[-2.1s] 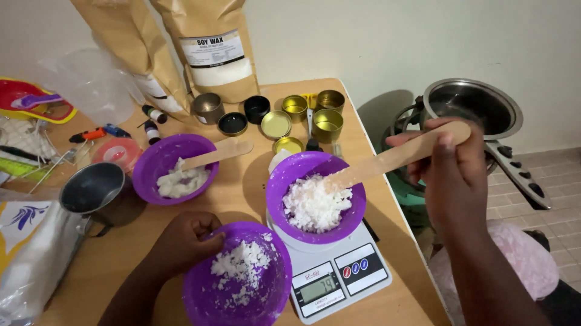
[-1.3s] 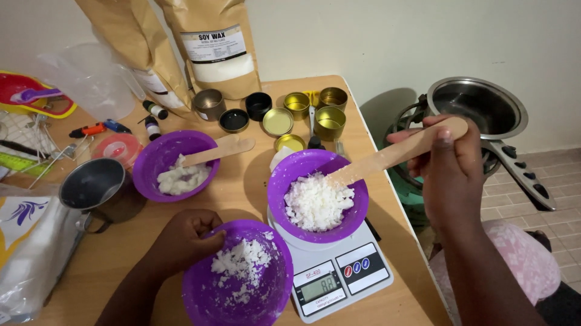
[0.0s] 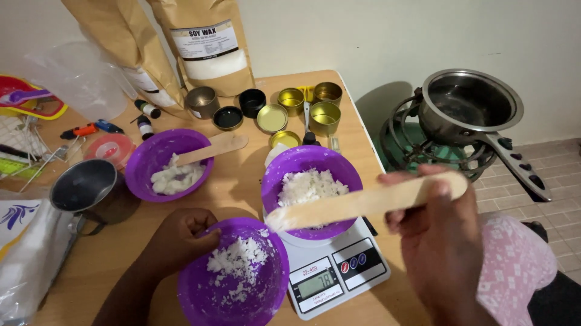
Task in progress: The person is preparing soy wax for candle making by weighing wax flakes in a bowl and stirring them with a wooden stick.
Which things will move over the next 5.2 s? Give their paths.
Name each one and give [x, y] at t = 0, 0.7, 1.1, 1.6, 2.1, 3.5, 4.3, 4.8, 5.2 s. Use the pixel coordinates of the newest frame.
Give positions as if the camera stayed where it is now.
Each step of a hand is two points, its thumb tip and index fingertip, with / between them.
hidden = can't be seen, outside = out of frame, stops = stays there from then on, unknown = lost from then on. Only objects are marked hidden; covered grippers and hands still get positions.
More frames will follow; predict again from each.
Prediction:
wooden stirring stick: [368, 202] [406, 206] [445, 189] [403, 209] [405, 173] [363, 189] [355, 187] [357, 191] [334, 242]
right hand: [440, 184]/[424, 175] [483, 202]/[475, 187] [529, 182]/[519, 167] [446, 207]/[453, 191] [445, 169]/[453, 158] [405, 201]/[407, 193] [399, 189]/[394, 184] [406, 192]/[403, 189] [388, 236]/[382, 229]

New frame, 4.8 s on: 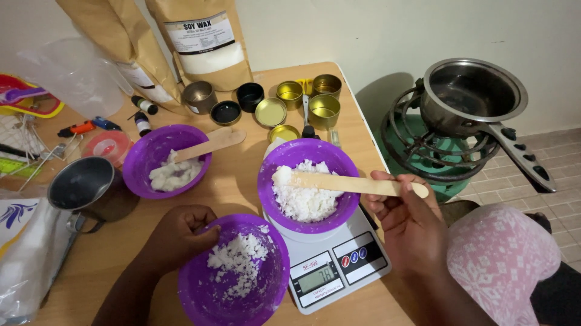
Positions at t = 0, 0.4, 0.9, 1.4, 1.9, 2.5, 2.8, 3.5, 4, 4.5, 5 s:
wooden stirring stick: [356, 185] [331, 237] [337, 250] [291, 279] [295, 262] [277, 274] [305, 255] [375, 210] [431, 188] [412, 205] [407, 184]
left hand: [219, 232]/[215, 240] [219, 231]/[215, 241] [218, 233]/[214, 240] [211, 229]/[203, 236] [214, 228]/[207, 237] [213, 230]/[206, 239] [216, 230]/[213, 237] stops
right hand: [406, 186]/[402, 183] [387, 231]/[380, 224] [393, 258]/[389, 239] [329, 290]/[310, 280] [318, 264]/[295, 261] [320, 260]/[311, 257] [359, 246]/[346, 241] [421, 251]/[406, 223] [492, 220]/[495, 200] [464, 242]/[465, 219] [453, 186]/[444, 176]

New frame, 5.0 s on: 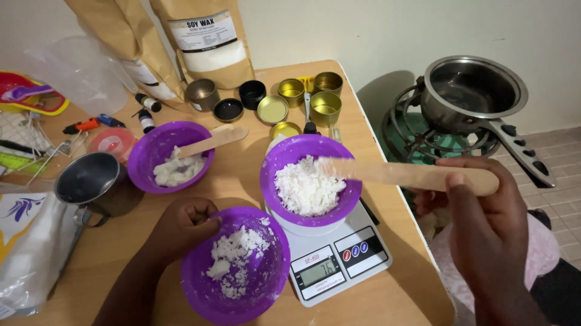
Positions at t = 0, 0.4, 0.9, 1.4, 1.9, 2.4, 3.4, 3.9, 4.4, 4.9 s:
wooden stirring stick: [409, 176] [379, 182] [371, 186] [398, 191] [362, 220] [276, 258] [255, 40] [272, 82] [276, 113] [278, 119]
purple bowl with a few wax flakes: [235, 264] [236, 266] [237, 266] [236, 265] [231, 263] [221, 263] [220, 81] [237, 97] [241, 121] [242, 125]
left hand: [221, 223]/[216, 231] [220, 223]/[216, 232] [223, 223]/[217, 232] [222, 223]/[216, 231] [216, 219]/[207, 229] [210, 216]/[208, 225] [181, 87]/[185, 88] [216, 81]/[216, 84] [228, 101]/[225, 103] [228, 93]/[218, 110]
right hand: [453, 176]/[445, 167] [420, 176]/[411, 170] [426, 185]/[413, 178] [474, 209]/[460, 190] [423, 228]/[419, 215] [313, 297]/[313, 246] [398, 285]/[385, 286] [430, 271]/[416, 267] stops

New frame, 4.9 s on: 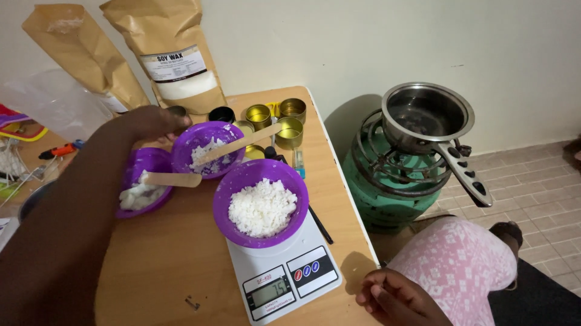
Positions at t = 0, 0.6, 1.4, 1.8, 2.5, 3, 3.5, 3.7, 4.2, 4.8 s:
wooden stirring stick: [238, 145] [238, 147] [238, 147] [238, 147] [258, 121] [333, 207] [364, 163] [359, 146] [313, 171] [378, 137]
purple bowl full of wax flakes: [261, 204] [261, 204] [195, 230] [191, 234] [203, 235] [293, 238] [340, 189] [336, 174] [300, 194] [361, 158]
purple bowl with a few wax flakes: [208, 149] [202, 160] stops
white digital kitchen scale: [278, 253] [278, 253] [206, 285] stops
steel saucepan: [427, 115] [427, 115] [427, 115] [427, 115] [427, 115] [427, 115] [427, 115] [427, 115] [455, 105] [459, 111]
left hand: [192, 121]/[184, 136] [201, 249]/[194, 232] [119, 265]/[160, 244] [139, 243]/[144, 224] [157, 246]/[147, 227] [251, 230]/[241, 208] [310, 178]/[304, 162] [308, 165]/[301, 150] [272, 191]/[264, 175] [329, 152]/[320, 143]
right hand: [378, 288]/[364, 285] [346, 245]/[339, 229] [268, 286]/[260, 259] [309, 157]/[297, 163] [308, 113]/[303, 116] [362, 147]/[375, 159] [438, 125]/[413, 123] [457, 124]/[460, 117] [452, 156]/[442, 157] [460, 162]/[449, 157]

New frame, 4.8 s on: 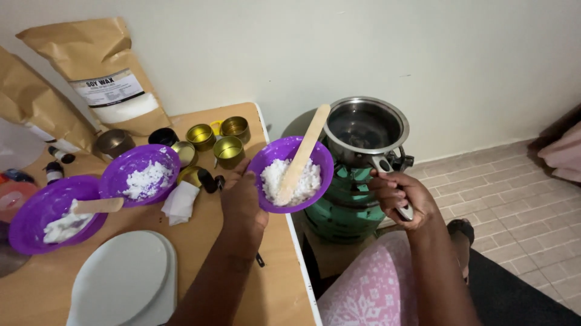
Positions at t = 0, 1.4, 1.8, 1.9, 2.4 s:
wooden stirring stick: [303, 154] [104, 219] [118, 229] [131, 220] [194, 209]
purple bowl full of wax flakes: [290, 175] [79, 265] [95, 270] [109, 259] [175, 242]
steel saucepan: [365, 129] hidden hidden hidden [231, 255]
left hand: [252, 173]/[247, 162] [10, 285]/[8, 257] [26, 287]/[24, 256] [44, 275]/[44, 243] [111, 248]/[109, 220]

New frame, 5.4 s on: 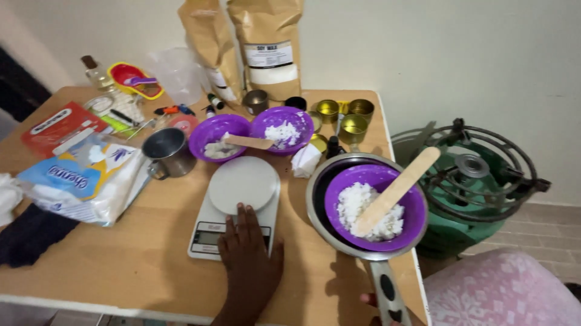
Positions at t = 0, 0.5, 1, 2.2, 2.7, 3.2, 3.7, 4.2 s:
wooden stirring stick: [397, 191] [397, 191] [397, 191] [397, 191] [397, 191] [420, 196] [456, 229] [430, 255]
purple bowl full of wax flakes: [375, 207] [375, 207] [372, 205] [375, 207] [376, 210] [373, 206] [368, 211] [361, 198]
left hand: [280, 239]/[248, 208] [320, 141]/[318, 130] [327, 169]/[333, 161] [338, 180]/[337, 163] [337, 185]/[336, 171] [336, 184]/[332, 166] [330, 185]/[330, 171] [324, 180]/[318, 191]

